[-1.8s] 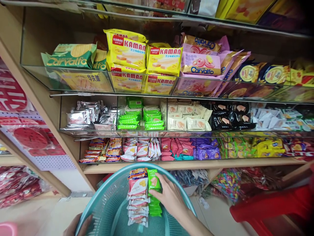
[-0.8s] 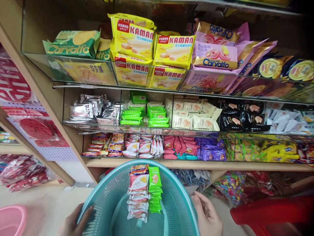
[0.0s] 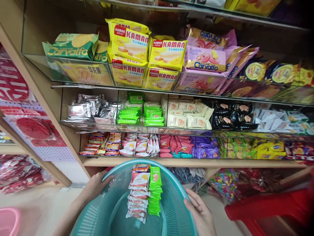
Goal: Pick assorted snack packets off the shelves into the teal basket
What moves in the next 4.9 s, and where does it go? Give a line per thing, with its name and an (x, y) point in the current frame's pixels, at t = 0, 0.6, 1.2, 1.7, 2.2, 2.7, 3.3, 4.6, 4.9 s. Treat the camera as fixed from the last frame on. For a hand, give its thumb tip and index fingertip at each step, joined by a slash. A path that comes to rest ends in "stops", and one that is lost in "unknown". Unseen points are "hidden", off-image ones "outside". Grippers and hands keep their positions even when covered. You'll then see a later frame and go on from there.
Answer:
teal plastic basket: (135, 208) (140, 202) (141, 200) (142, 203) (142, 204) (141, 204) (141, 205) (135, 227) (134, 230)
pink snack packet: hidden hidden hidden hidden hidden (187, 150) (189, 151) outside outside
left hand: (115, 174)/(112, 180) (111, 179)/(109, 181) (110, 179)/(109, 180) (111, 178)/(109, 181) (111, 179)/(109, 181) (111, 179)/(109, 181) (111, 179)/(109, 183) (110, 182)/(108, 188) (109, 183)/(107, 188)
right hand: (186, 198)/(185, 190) (186, 159)/(185, 158) (193, 148)/(189, 144) (196, 147)/(191, 147) (197, 147)/(193, 147) (197, 151)/(192, 150) (199, 150)/(196, 144) (149, 232)/(139, 230) (162, 228)/(154, 229)

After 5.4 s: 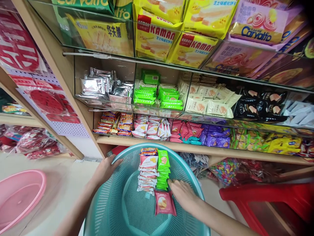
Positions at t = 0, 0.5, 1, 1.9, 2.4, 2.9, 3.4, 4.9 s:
teal plastic basket: (146, 198) (146, 197) (143, 197) (147, 182) (146, 182) (146, 182) (146, 183) (143, 195)
pink snack packet: hidden hidden hidden hidden (193, 131) (192, 131) (196, 131) (165, 202)
right hand: (175, 189)/(169, 188) (165, 200)/(157, 198) (164, 201)/(156, 199) (189, 143)/(189, 147) (191, 132)/(192, 134) (193, 131)/(193, 135) (202, 132)/(202, 136) (170, 192)/(174, 192)

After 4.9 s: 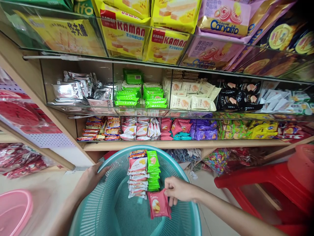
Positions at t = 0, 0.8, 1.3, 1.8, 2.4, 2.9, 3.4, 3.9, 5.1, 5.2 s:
teal plastic basket: (136, 201) (136, 202) (136, 202) (136, 196) (139, 189) (139, 188) (138, 189) (138, 192) (137, 198) (137, 198)
pink snack packet: (176, 127) (176, 127) (176, 127) (176, 127) (177, 126) (177, 127) (181, 130) (180, 139) (159, 195) (159, 195)
right hand: (164, 193)/(167, 192) (173, 188)/(168, 189) (163, 225)/(147, 202) (157, 215)/(147, 193) (178, 129)/(181, 133) (178, 128)/(182, 132) (184, 130)/(189, 133) (189, 141)/(191, 142) (166, 182)/(166, 187) (166, 182)/(166, 187)

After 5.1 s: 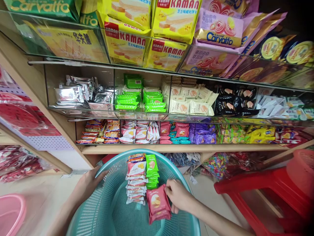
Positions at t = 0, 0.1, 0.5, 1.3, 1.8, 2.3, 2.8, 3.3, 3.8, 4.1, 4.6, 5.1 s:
teal plastic basket: (135, 203) (135, 203) (135, 200) (136, 195) (137, 194) (137, 194) (137, 194) (137, 198) stops
pink snack packet: (183, 132) (183, 132) (183, 132) (181, 131) (180, 131) (181, 132) (182, 134) (176, 156) (166, 201) (162, 200) (164, 198) (161, 196)
right hand: (165, 187)/(165, 192) (165, 186)/(165, 192) (171, 165)/(169, 167) (186, 134)/(182, 126) (184, 133)/(180, 125) (187, 134)/(183, 128) (187, 135)/(184, 133) (176, 158)/(177, 154) (166, 203)/(166, 193) (161, 200)/(160, 194) (161, 196)/(162, 192) (156, 195)/(161, 188)

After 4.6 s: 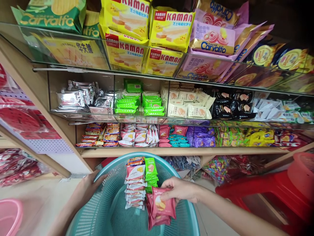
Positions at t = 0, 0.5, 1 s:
pink snack packet: (163, 203) (160, 201) (157, 197)
right hand: (160, 200)/(161, 196) (155, 199)/(160, 192) (157, 199)/(158, 180)

